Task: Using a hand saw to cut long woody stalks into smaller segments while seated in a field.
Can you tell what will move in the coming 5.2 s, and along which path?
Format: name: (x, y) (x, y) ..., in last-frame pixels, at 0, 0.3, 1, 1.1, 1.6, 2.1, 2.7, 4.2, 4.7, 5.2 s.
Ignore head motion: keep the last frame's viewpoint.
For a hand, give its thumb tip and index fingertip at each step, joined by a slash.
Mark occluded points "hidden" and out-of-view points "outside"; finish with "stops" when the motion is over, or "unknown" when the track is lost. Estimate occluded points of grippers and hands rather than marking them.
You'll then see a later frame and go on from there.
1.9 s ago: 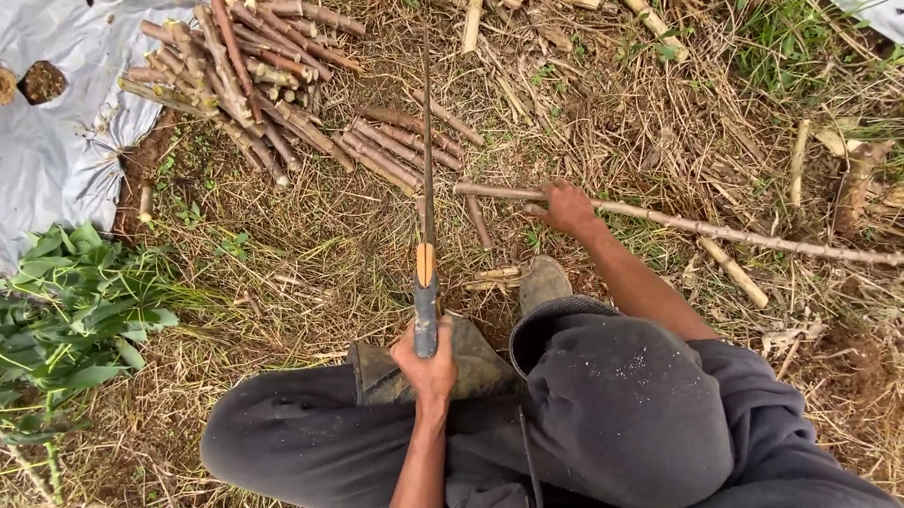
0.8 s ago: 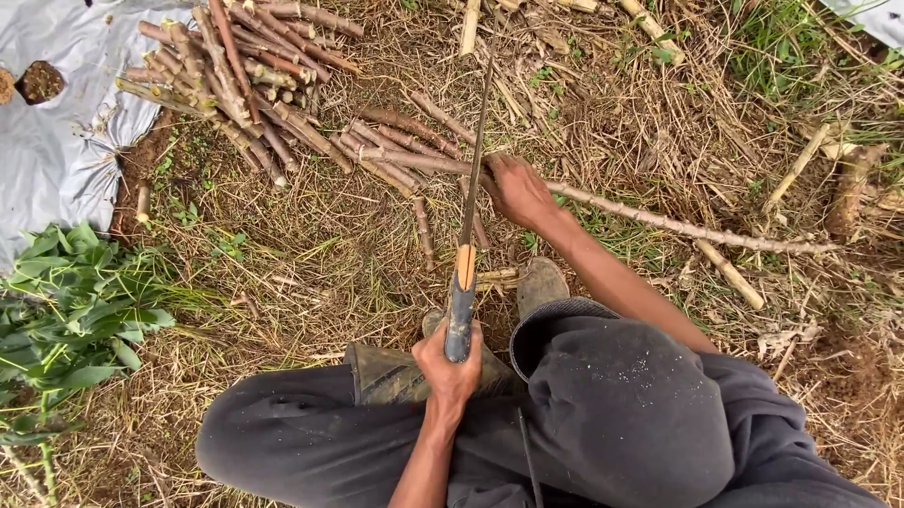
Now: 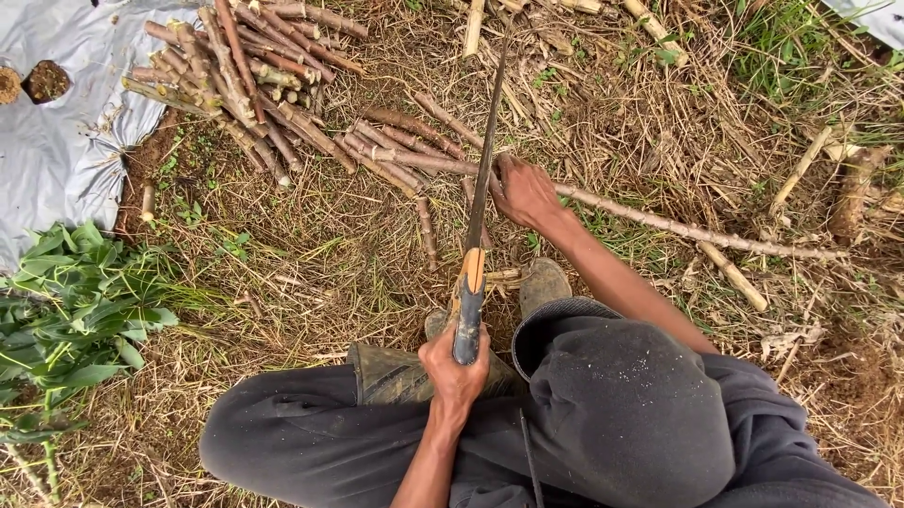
hand saw with orange and grey handle: (476, 229) (475, 230) (468, 226) (472, 245) (465, 266) (453, 215) (456, 226) (454, 225) (447, 203) (453, 204)
long knobby woody stalk: (603, 205) (605, 208) (596, 209) (603, 206) (602, 208) (582, 230) (591, 230) (592, 226) (578, 238) (585, 243)
left hand: (483, 330)/(477, 339) (483, 330)/(479, 334) (474, 328)/(466, 317) (479, 350)/(474, 336) (473, 375)/(466, 359) (462, 319)/(460, 332) (462, 322)/(456, 343) (456, 326)/(452, 339) (454, 303)/(451, 315) (452, 301)/(449, 313)
right hand: (492, 175)/(501, 175) (496, 188)/(505, 186) (487, 173)/(493, 191) (497, 164)/(504, 180) (498, 171)/(499, 185) (473, 215)/(472, 222) (481, 199)/(481, 203) (485, 196)/(481, 201) (468, 214)/(464, 219) (462, 226)/(473, 214)

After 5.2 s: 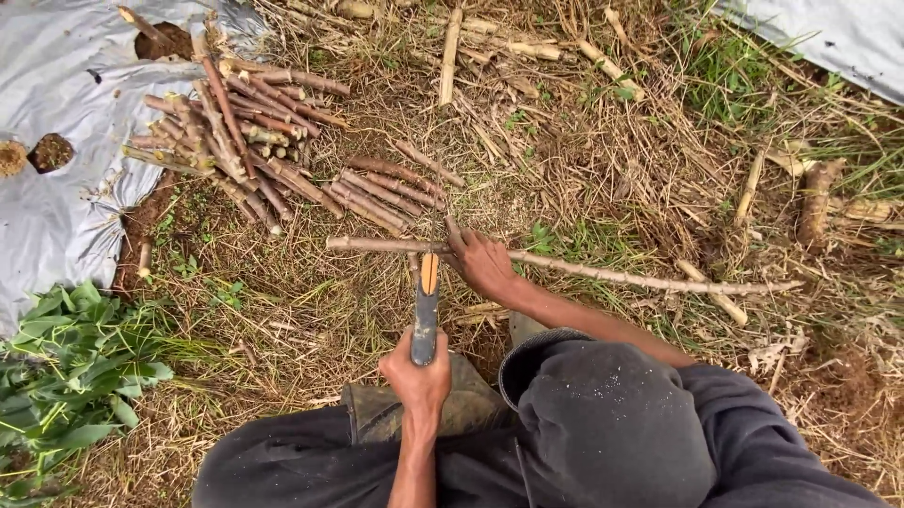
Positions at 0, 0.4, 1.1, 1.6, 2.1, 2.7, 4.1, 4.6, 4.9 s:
hand saw with orange and grey handle: (432, 236) (456, 230) (451, 247) (441, 240) (447, 241) (442, 256) (450, 282) (453, 248) (445, 268)
long knobby woody stalk: (562, 265) (568, 253) (574, 255) (562, 251) (566, 255) (574, 243) (577, 246) (579, 253) (581, 240)
left hand: (437, 331)/(435, 342) (467, 342)/(461, 336) (460, 353)/(448, 346) (455, 343)/(447, 344) (457, 348)/(449, 346) (443, 358)/(442, 369) (455, 398)/(445, 384) (456, 358)/(448, 358) (448, 378)/(443, 364)
right hand: (443, 256)/(454, 244) (473, 234)/(483, 250) (469, 231)/(477, 237) (464, 245)/(471, 248) (466, 231)/(478, 250) (480, 215)/(480, 219) (487, 218)/(489, 234) (480, 227)/(482, 236) (473, 199)/(479, 219)

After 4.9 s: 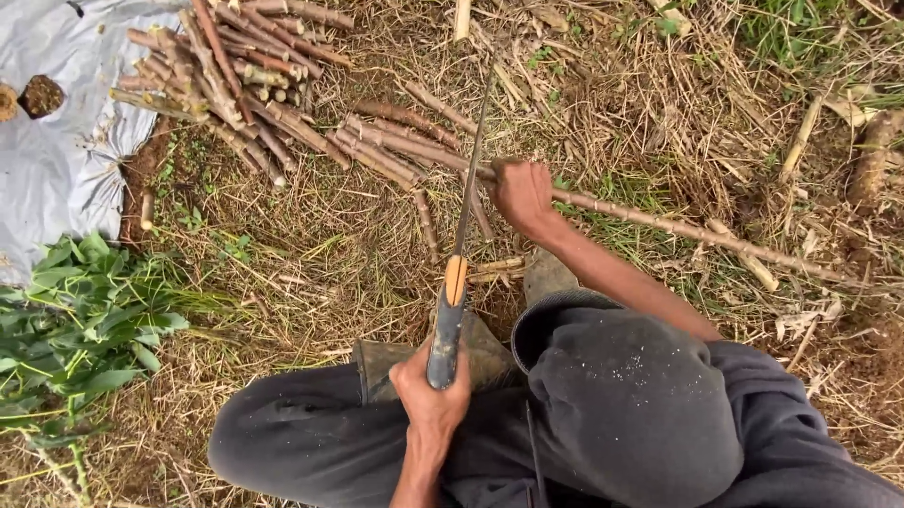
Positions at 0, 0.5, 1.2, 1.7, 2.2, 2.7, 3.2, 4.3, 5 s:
hand saw with orange and grey handle: (462, 233) (459, 227) (467, 228) (469, 221) (470, 217) (466, 213) (465, 209) (425, 218) (462, 214)
long knobby woody stalk: (605, 207) (595, 212) (604, 216) (610, 220) (606, 233) (580, 240) (599, 240) (658, 233) (590, 181)
left hand: (461, 347)/(457, 332) (456, 338)/(453, 338) (472, 340)/(462, 355) (470, 331)/(459, 314) (471, 315)/(469, 315) (476, 308)/(468, 309) (475, 301)/(469, 304) (441, 312)/(441, 335) (471, 311)/(467, 326)
right hand: (491, 160)/(497, 182) (479, 173)/(491, 189) (490, 182)/(497, 186) (484, 179)/(497, 196) (478, 191)/(498, 218) (485, 211)/(489, 208) (488, 204)/(492, 209) (534, 212)/(548, 204) (481, 155)/(501, 172)

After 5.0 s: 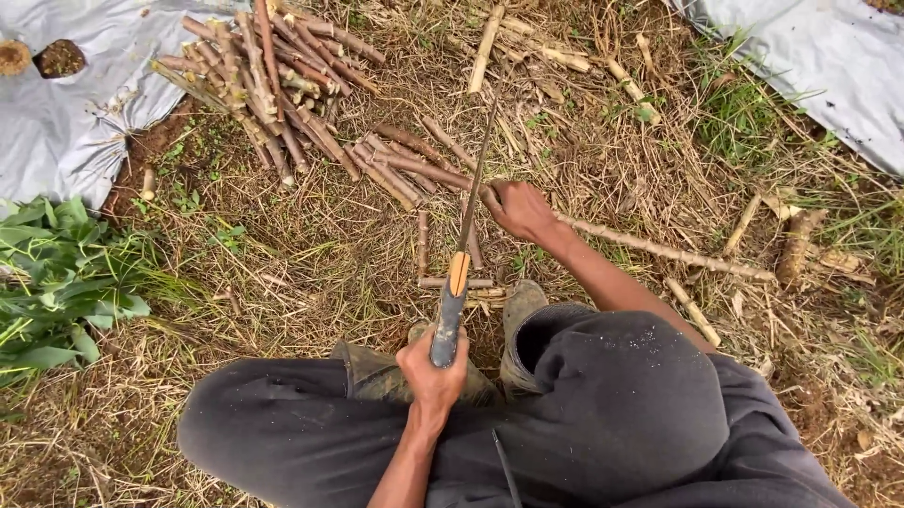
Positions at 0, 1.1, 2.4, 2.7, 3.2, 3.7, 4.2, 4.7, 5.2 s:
hand saw with orange and grey handle: (465, 236) (471, 266) (473, 235) (452, 246) (449, 227) (457, 223) (449, 223) (453, 247) (464, 231)
long knobby woody stalk: (576, 224) (592, 244) (541, 245) (528, 255) (519, 254) (524, 247) (519, 238) (531, 223) (528, 225)
left hand: (463, 328)/(457, 342) (460, 367)/(455, 363) (457, 344)/(450, 346) (447, 352)/(439, 363) (445, 329)/(433, 327) (449, 324)/(438, 321) (441, 343)/(432, 324) (435, 351)/(434, 354) (447, 338)/(438, 329)
right hand: (482, 189)/(497, 207) (506, 205)/(513, 225) (484, 218)/(496, 239) (474, 232)/(480, 248) (462, 237)/(463, 237) (471, 234)/(477, 233) (463, 209)/(471, 225) (487, 205)/(491, 215) (480, 204)/(488, 212)

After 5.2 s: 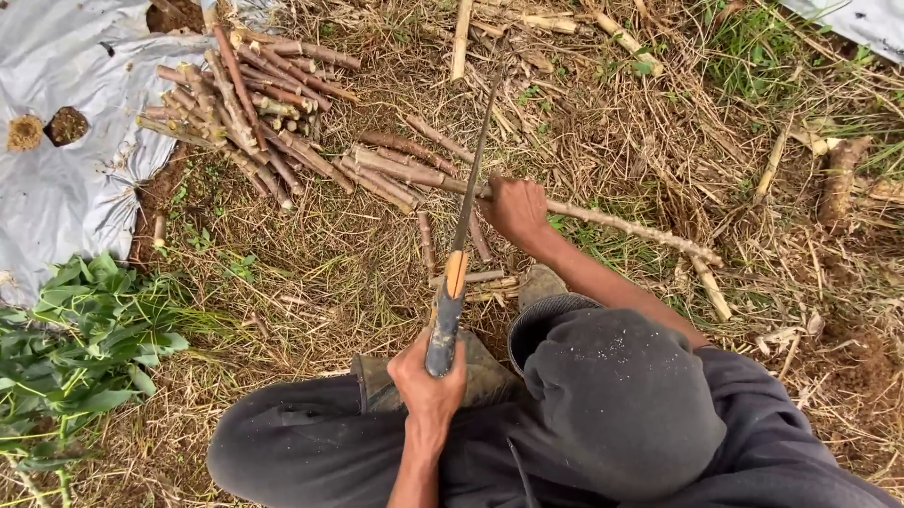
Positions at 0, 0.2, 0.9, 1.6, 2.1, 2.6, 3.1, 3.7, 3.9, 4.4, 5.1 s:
hand saw with orange and grey handle: (463, 226) (467, 240) (459, 211) (459, 246) (459, 241) (454, 227) (443, 235) (460, 227) (451, 243) (446, 252) (452, 289)
long knobby woody stalk: (540, 203) (544, 193) (536, 214) (557, 213) (550, 220) (548, 235) (559, 236) (541, 236) (537, 242) (536, 243) (548, 228)
left hand: (459, 337)/(450, 329) (465, 357)/(456, 349) (456, 322)/(439, 318) (458, 365)/(445, 343) (450, 349)/(446, 337) (449, 339)/(441, 346) (438, 343)/(432, 342) (456, 333)/(448, 330) (456, 350)/(449, 346) (457, 351)/(451, 358) (455, 400)/(444, 381)
right hand: (487, 189)/(496, 195) (508, 182)/(509, 198) (478, 210)/(485, 204) (494, 199)/(500, 203) (485, 202)/(495, 217) (481, 220)/(487, 225) (475, 214)/(481, 220) (479, 221)/(482, 223) (469, 237)/(472, 240) (470, 227)/(470, 234) (486, 209)/(487, 221)

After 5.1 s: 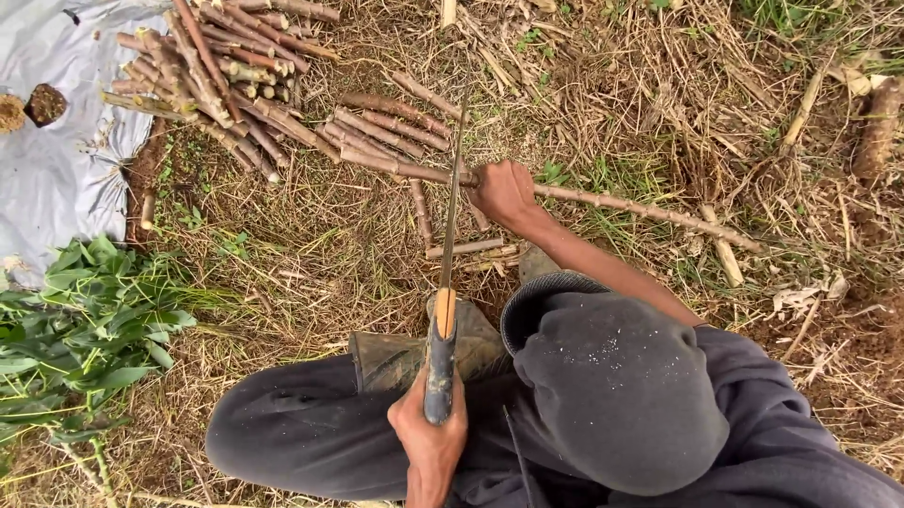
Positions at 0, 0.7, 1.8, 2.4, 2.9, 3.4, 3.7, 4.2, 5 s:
hand saw with orange and grey handle: (448, 265) (451, 256) (432, 241) (446, 230) (458, 237) (461, 239) (457, 235) (451, 235) (449, 242)
long knobby woody stalk: (551, 192) (552, 187) (622, 193) (504, 176) (519, 188) (522, 194) (531, 185) (556, 181) (562, 180)
left hand: (454, 379)/(443, 359) (459, 381)/(450, 367) (437, 340)/(434, 355) (448, 346)/(439, 352) (455, 345)/(446, 349) (456, 347)/(448, 338) (454, 346)/(445, 351) (451, 348)/(446, 339) (454, 353)/(440, 328)
right hand: (484, 174)/(486, 187) (482, 158)/(488, 179) (547, 163)/(555, 166) (469, 161)/(468, 160) (495, 183)/(499, 182) (502, 189)/(502, 195) (487, 170)/(497, 180) (483, 148)/(487, 160) (473, 163)/(489, 172)

